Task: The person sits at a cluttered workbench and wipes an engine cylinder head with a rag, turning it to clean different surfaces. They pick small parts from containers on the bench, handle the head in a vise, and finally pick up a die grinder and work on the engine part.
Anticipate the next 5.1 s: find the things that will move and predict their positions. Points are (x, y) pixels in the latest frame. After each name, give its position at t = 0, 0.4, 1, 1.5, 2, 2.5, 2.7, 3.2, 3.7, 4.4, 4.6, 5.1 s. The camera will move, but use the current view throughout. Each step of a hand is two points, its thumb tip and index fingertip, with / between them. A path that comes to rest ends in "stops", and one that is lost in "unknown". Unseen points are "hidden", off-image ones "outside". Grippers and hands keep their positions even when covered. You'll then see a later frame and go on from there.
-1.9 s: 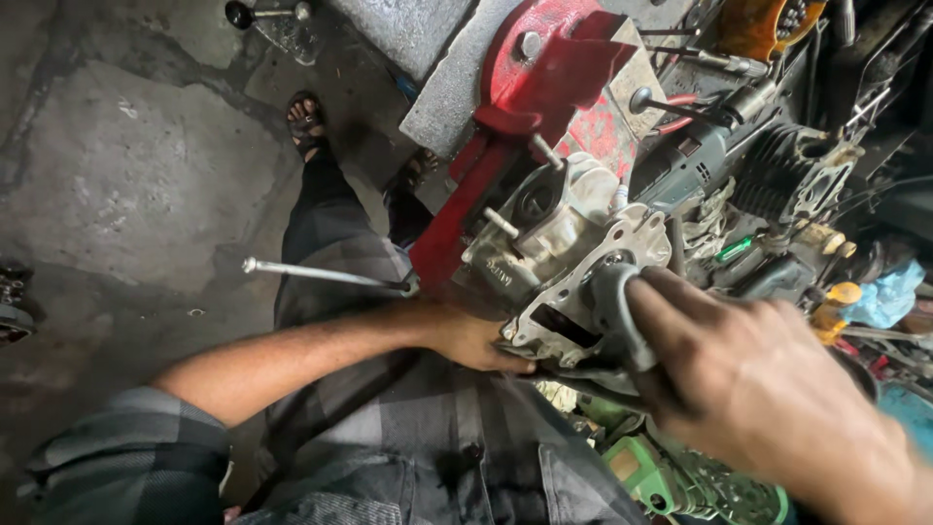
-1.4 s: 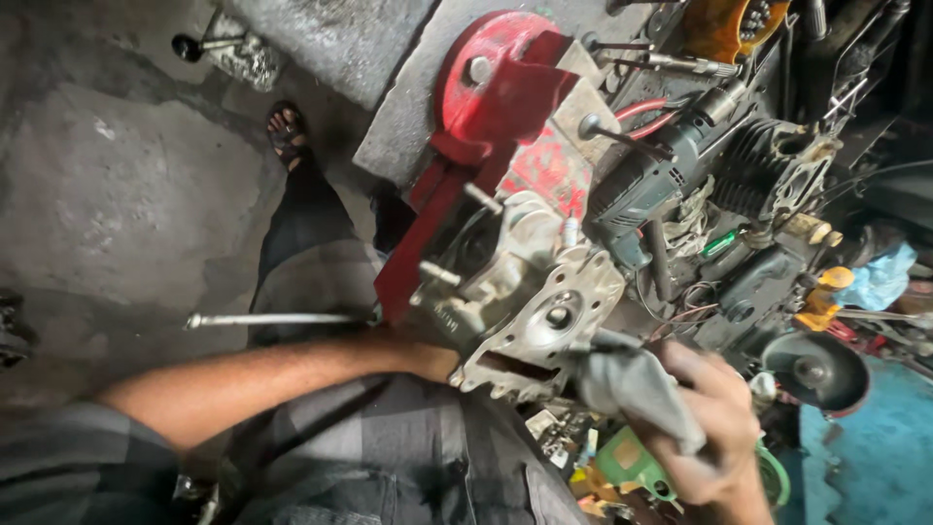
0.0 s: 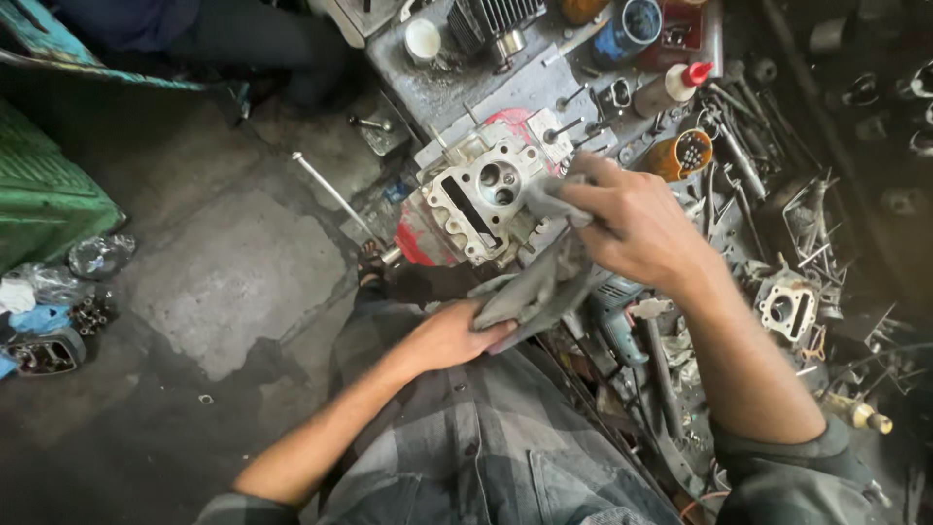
dark grey rag with pink patch: (542, 277) (535, 309) (537, 324) (567, 346) (569, 342) (610, 341) (549, 337) (546, 279) (534, 280) (537, 264) (548, 277) (544, 312)
left hand: (510, 329)/(502, 314) (510, 344)/(511, 323) (473, 353)/(486, 302) (536, 336)/(540, 324) (563, 351)/(577, 324) (535, 392)/(518, 384) (551, 391)/(552, 381) (530, 355)/(536, 312) (530, 337)/(535, 297) (525, 335)/(533, 304) (519, 333)/(513, 316) (509, 314)/(521, 338)
right hand: (584, 227)/(552, 205) (556, 251)/(536, 221) (594, 312)/(561, 297) (600, 339)/(590, 338) (574, 337)/(568, 335) (665, 339)/(646, 316) (548, 268)/(552, 245) (558, 221)/(532, 206) (566, 240)/(512, 197) (547, 196)/(529, 173) (585, 214)/(564, 185) (578, 367)/(572, 349)

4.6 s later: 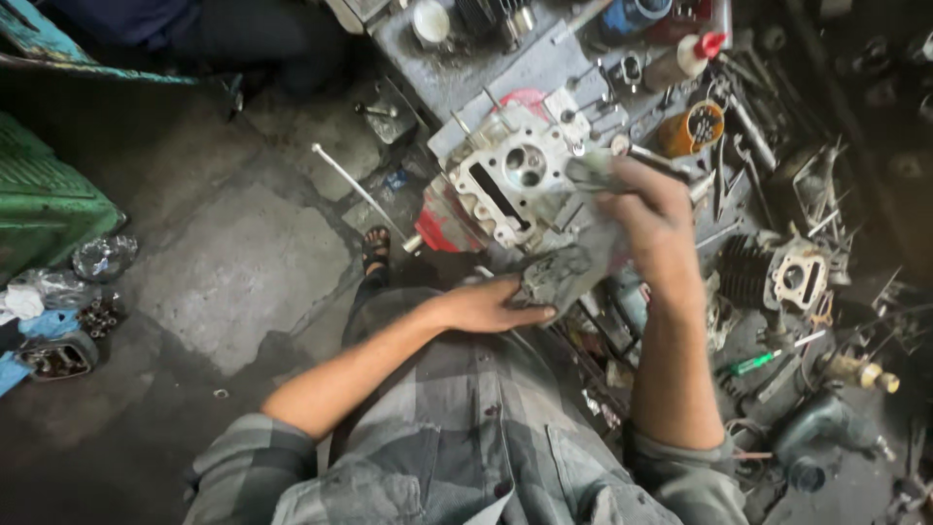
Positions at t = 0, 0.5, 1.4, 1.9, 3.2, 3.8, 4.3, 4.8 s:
dark grey rag with pink patch: (569, 262) (567, 296) (607, 212) stops
pale beige rag: (720, 318) (720, 318) (709, 367) (636, 342) (565, 279) (554, 303) (566, 295) (570, 254)
left hand: (539, 317)/(530, 301) (526, 300)/(538, 322) (630, 334)/(647, 312) (614, 330)/(610, 327) (547, 311)/(538, 308) (549, 331)/(542, 313) (541, 330)/(542, 323) (528, 327)/(528, 313)
right hand: (609, 201)/(586, 173) (603, 348)/(595, 332) (773, 396)/(762, 383) (703, 322)/(711, 298) (575, 219)/(563, 193) (589, 248)/(583, 218) (619, 231)/(588, 184) (589, 190)/(577, 146)

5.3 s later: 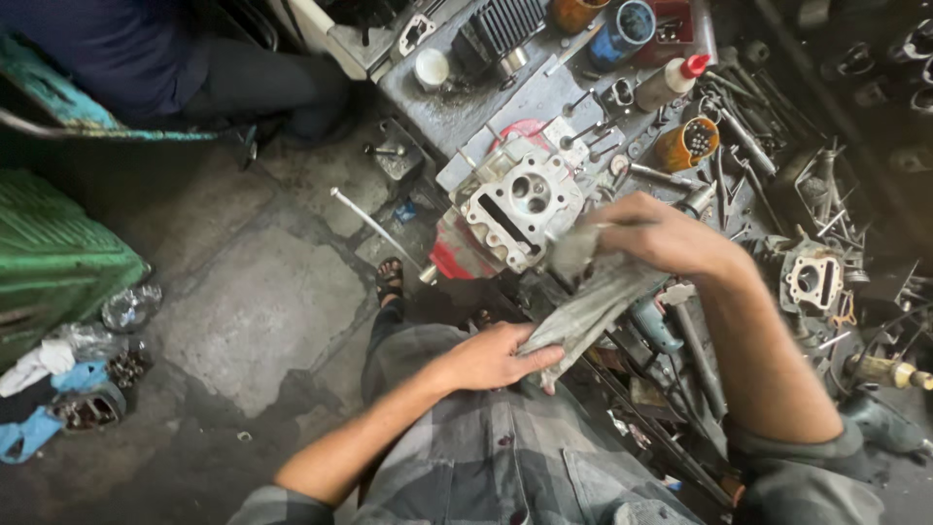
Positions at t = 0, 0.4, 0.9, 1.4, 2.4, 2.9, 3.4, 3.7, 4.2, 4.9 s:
pale beige rag: (595, 299) (573, 301) (554, 328) (576, 302) (615, 346) (550, 332) (542, 334) (551, 329) (572, 318) (547, 342)
left hand: (558, 356)/(558, 351) (550, 346)/(537, 346) (544, 345)/(533, 343) (530, 342)/(540, 325) (552, 385)/(564, 346) (557, 346)/(550, 332) (540, 331)/(545, 318) (532, 339)/(536, 330) (543, 339)/(541, 334) (532, 348)/(540, 337)
right hand: (592, 240)/(561, 221) (570, 245)/(548, 210) (576, 276)/(582, 256) (598, 285)/(600, 278) (679, 368)/(646, 350) (551, 247)/(547, 226) (559, 253)/(548, 222) (571, 249)/(576, 237) (595, 232)/(574, 214) (558, 268)/(572, 249)

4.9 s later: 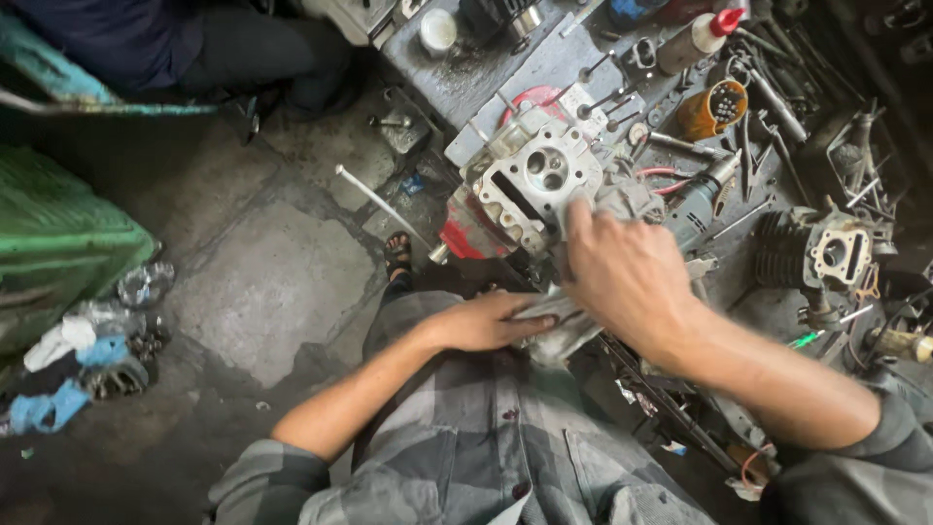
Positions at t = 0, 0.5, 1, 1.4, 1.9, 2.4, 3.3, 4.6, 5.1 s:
pale beige rag: (561, 321) (544, 283) (629, 222) (550, 301) (696, 271) (743, 316) (627, 282) (619, 247) (659, 248)
left hand: (546, 326)/(554, 315) (514, 314)/(504, 331) (527, 336)/(515, 342) (544, 294)/(548, 296) (633, 309)/(608, 257) (707, 331)/(697, 314) (606, 298)/(618, 285) (622, 265)/(612, 229) (598, 319)/(589, 290)
right hand: (575, 246)/(590, 225) (566, 219)/(558, 205) (625, 222)/(599, 188) (582, 295)/(562, 283) (712, 292)/(720, 274) (698, 336)/(700, 295) (593, 220)/(589, 204) (606, 183)/(577, 166) (745, 252)/(734, 236)

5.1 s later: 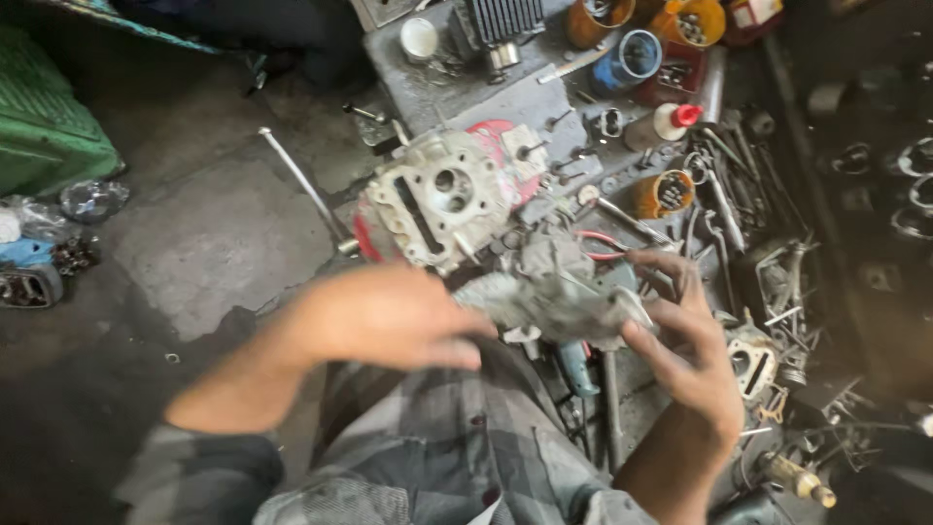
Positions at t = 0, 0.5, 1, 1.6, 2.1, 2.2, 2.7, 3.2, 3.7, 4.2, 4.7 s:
pale beige rag: (551, 306) (598, 364) (544, 305) (518, 288) (496, 341) (491, 354) (493, 331) (587, 265) (516, 246) stops
steel engine valve: (534, 149) (528, 169) (618, 354) hidden hidden hidden (467, 365) (395, 321) (439, 314) (475, 186) (453, 196)
left hand: (463, 356)/(474, 327) (529, 165)/(546, 157) (587, 400)/(614, 403) (549, 420)/(552, 423) (465, 375)/(490, 361) (467, 382)/(487, 359) (434, 379)/(449, 355) (355, 327)/(357, 291) (423, 343)/(435, 312) (396, 338)/(397, 315) (416, 313)/(415, 303)
right hand: (631, 335)/(628, 317) (674, 379)/(653, 334) (545, 351)/(548, 324) (571, 319)/(536, 305) (486, 364)/(484, 339) (488, 369)/(481, 341) (513, 385)/(501, 362) (647, 259)/(623, 250) (448, 343)/(430, 272) (492, 196)/(509, 179) (489, 219)/(464, 192)

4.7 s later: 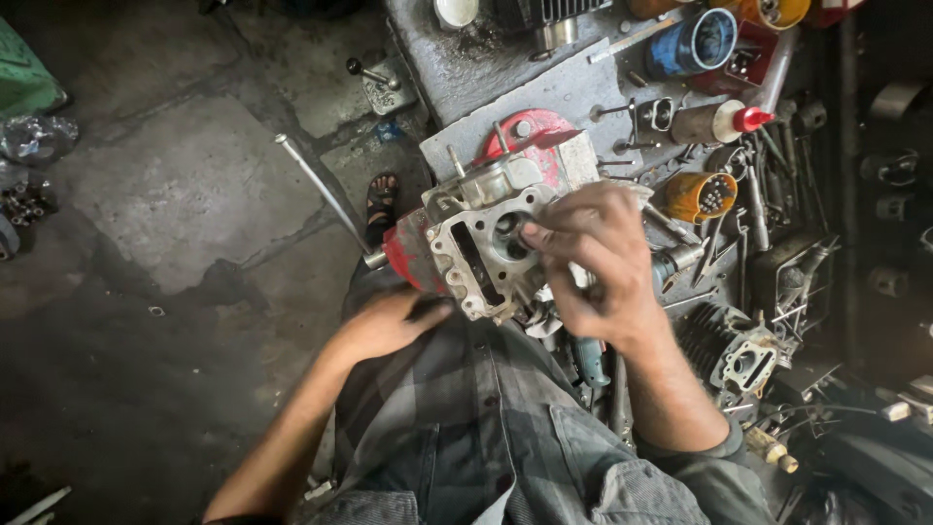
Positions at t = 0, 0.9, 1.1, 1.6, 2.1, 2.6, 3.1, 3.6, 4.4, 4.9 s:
left hand: (442, 314)/(436, 298) (473, 288)/(500, 264) (468, 287)/(496, 264) (458, 299)/(491, 269) (459, 291)/(478, 279) (465, 288)/(488, 267) (471, 280)/(486, 275) (458, 306)/(493, 270) (471, 289)/(493, 262) (471, 290)/(492, 269)
right hand: (551, 259)/(533, 236) (582, 258)/(531, 225) (585, 264)/(524, 234) (596, 253)/(550, 232) (605, 302)/(581, 287) (590, 294)/(561, 284) (606, 295)/(590, 289) (621, 306)/(602, 291) (597, 296)/(579, 252) (578, 296)/(561, 244)

